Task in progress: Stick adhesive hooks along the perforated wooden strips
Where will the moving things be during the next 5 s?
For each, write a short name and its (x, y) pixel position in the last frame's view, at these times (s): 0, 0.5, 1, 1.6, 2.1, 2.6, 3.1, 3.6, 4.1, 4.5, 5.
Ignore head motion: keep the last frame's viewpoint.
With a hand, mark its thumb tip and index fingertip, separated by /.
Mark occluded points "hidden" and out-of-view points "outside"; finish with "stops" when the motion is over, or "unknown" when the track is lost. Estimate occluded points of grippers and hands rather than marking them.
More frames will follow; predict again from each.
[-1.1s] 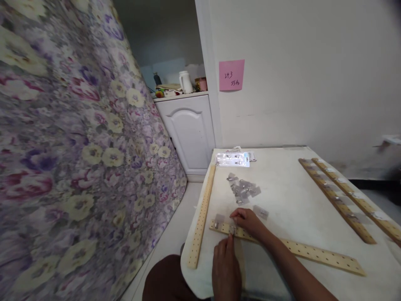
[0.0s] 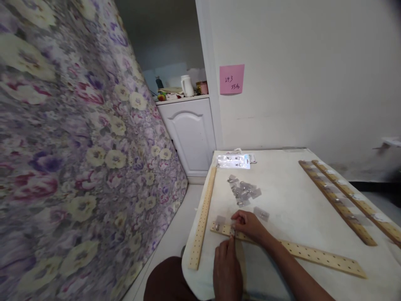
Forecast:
perforated wooden strip: (284, 247) (284, 247) (284, 247) (284, 247) (284, 247) (281, 246) (281, 249) (280, 247) (275, 239) stops
clear adhesive hook: (233, 228) (233, 228) (233, 229) (233, 229) (233, 229) (233, 218) stops
clear adhesive hook: (261, 214) (261, 214) (261, 214) (261, 214) (261, 214) (261, 214) (261, 214) (261, 214) (261, 214) (261, 211) (264, 232)
left hand: (229, 259)/(233, 237) (229, 259)/(232, 238) (229, 260)/(232, 237) (228, 261)/(233, 237) (228, 259)/(233, 238) (228, 258)/(233, 240) (230, 258)/(235, 244) (231, 258)/(235, 244) (230, 256)/(235, 243) (230, 256)/(235, 243) (251, 247)/(253, 245)
right hand: (235, 227)/(233, 221) (236, 223)/(233, 222) (235, 223)/(233, 222) (234, 229)/(232, 221) (234, 228)/(231, 219) (260, 244)/(255, 232) (276, 251)/(270, 242) (273, 247)/(269, 240) (269, 233)/(267, 228) (268, 213)/(268, 216) (269, 236)/(266, 241)

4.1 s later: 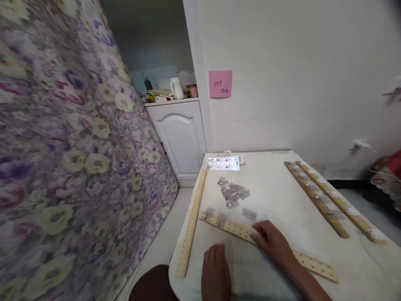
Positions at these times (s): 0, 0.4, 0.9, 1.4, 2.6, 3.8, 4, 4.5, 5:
clear adhesive hook: (249, 214) (249, 213) (251, 234) (239, 255) (240, 228) (237, 225) stops
left hand: (219, 261)/(224, 247) (219, 261)/(224, 247) (238, 250)/(241, 248) (237, 249)/(238, 260) (234, 249)/(236, 240) (233, 259)/(235, 236) stops
right hand: (256, 234)/(255, 229) (256, 215)/(256, 217) (255, 238)/(253, 242) (247, 264)/(245, 269) (239, 221)/(239, 221) stops

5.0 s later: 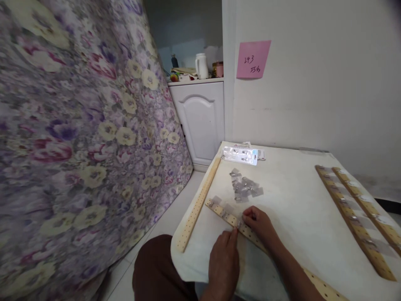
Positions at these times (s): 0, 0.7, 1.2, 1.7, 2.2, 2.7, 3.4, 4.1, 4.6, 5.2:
right hand: (245, 218)/(245, 217) (245, 218)/(245, 217) (246, 218)/(246, 217) (244, 218)/(246, 217) (243, 220)/(245, 216) (243, 220)/(243, 214) (242, 219)/(242, 214) (242, 219)/(243, 214) (246, 199)/(248, 199) (254, 200)/(255, 204)

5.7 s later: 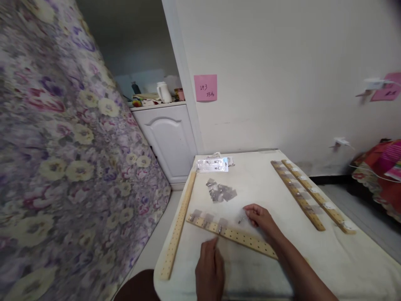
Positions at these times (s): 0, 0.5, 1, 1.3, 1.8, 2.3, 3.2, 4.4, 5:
clear adhesive hook: (241, 217) (238, 233) stops
left hand: (217, 252)/(219, 240) (233, 264)/(235, 244) (231, 269)/(236, 244) stops
right hand: (246, 212)/(245, 211) (241, 228)/(238, 226) (240, 229)/(237, 229) (240, 229)/(237, 228) (240, 229)/(237, 228) (240, 229)/(238, 228) (240, 228)/(238, 228) (240, 228)/(237, 228) (238, 231)/(238, 228)

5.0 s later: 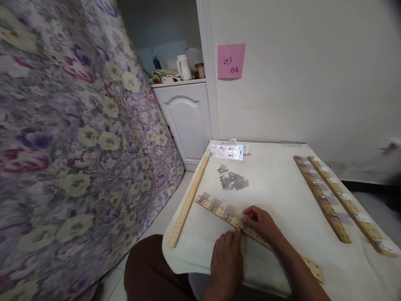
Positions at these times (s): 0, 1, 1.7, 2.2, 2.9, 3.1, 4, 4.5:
clear adhesive hook: (243, 183) (243, 183) (243, 183) (240, 187) (261, 215) (266, 222) (274, 252) (277, 254)
left hand: (234, 250)/(240, 230) (232, 250)/(240, 230) (230, 247)/(239, 234) (230, 245)/(238, 237) (244, 252)/(248, 246) (258, 248)/(263, 249) (272, 251)/(273, 263) (275, 259)/(271, 272)
right hand: (244, 219)/(245, 216) (244, 220)/(244, 214) (249, 195)/(248, 195) (246, 190)/(246, 192) (271, 225)/(268, 226) (275, 236)/(272, 237) (280, 246)/(276, 255) (280, 249)/(278, 245)

